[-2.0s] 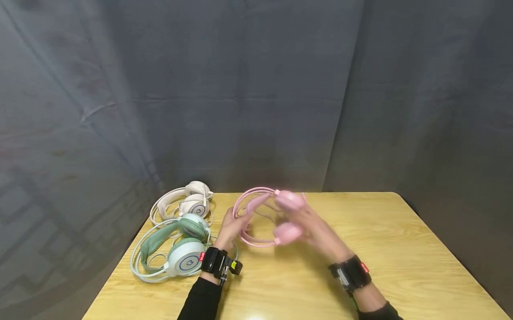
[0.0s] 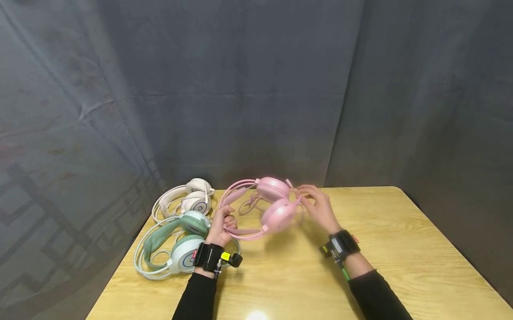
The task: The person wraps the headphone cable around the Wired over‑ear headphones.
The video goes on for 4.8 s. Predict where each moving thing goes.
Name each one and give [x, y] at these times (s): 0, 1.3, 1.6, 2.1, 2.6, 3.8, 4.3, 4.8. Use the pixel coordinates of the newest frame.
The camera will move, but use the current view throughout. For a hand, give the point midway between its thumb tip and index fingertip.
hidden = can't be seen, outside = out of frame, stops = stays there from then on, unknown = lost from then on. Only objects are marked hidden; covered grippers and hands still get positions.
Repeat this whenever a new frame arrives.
pink wired over-ear headphones: [261, 208] [267, 214] [268, 213] [259, 197] [265, 197] [258, 196] stops
left hand: [231, 215] [235, 218] [235, 217] [228, 212] [236, 215] [229, 204] [235, 198] [233, 200]
right hand: [301, 197] [302, 183] [291, 194] [298, 202] [282, 210] [276, 228] [277, 230] [289, 216]

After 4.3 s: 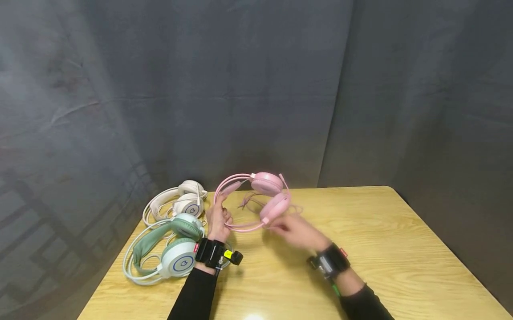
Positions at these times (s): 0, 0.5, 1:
right hand: [271, 233] [283, 218] [280, 207]

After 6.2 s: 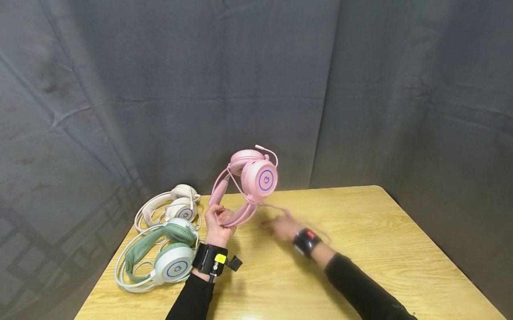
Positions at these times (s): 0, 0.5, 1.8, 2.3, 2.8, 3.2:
pink wired over-ear headphones: [247, 184] [243, 190] [236, 193] [244, 198] stops
left hand: [221, 213] [216, 214] [215, 203] [227, 201] stops
right hand: [267, 235] [270, 241] [275, 223] [273, 213] [288, 203] [298, 191]

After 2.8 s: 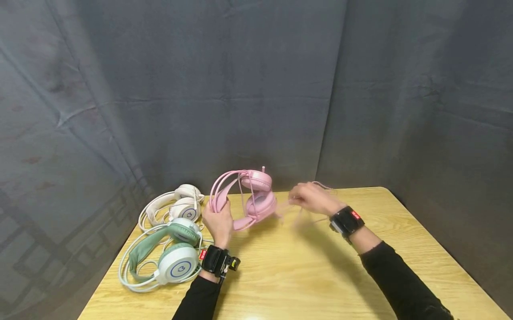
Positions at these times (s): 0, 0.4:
right hand: [293, 204] [302, 192]

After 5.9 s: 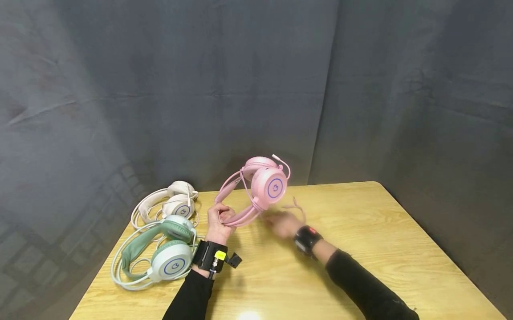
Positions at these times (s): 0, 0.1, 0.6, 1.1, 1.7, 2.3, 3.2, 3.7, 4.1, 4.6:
pink wired over-ear headphones: [255, 189] [258, 188] [257, 187] [252, 189] [243, 187] [242, 189] [234, 191] [242, 193] [254, 201] [261, 209]
left hand: [224, 213] [226, 212] [226, 209] [223, 209] [219, 205] [219, 209] [213, 191] [228, 194] [237, 200] [241, 200]
right hand: [268, 222] [271, 223] [272, 227] [270, 228] [276, 225] [275, 234] [283, 227] [294, 205] [299, 197] [294, 180]

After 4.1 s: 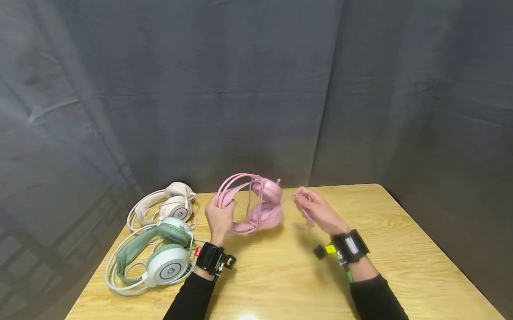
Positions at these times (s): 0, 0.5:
pink wired over-ear headphones: [251, 204] [258, 211]
right hand: [298, 199] [292, 182]

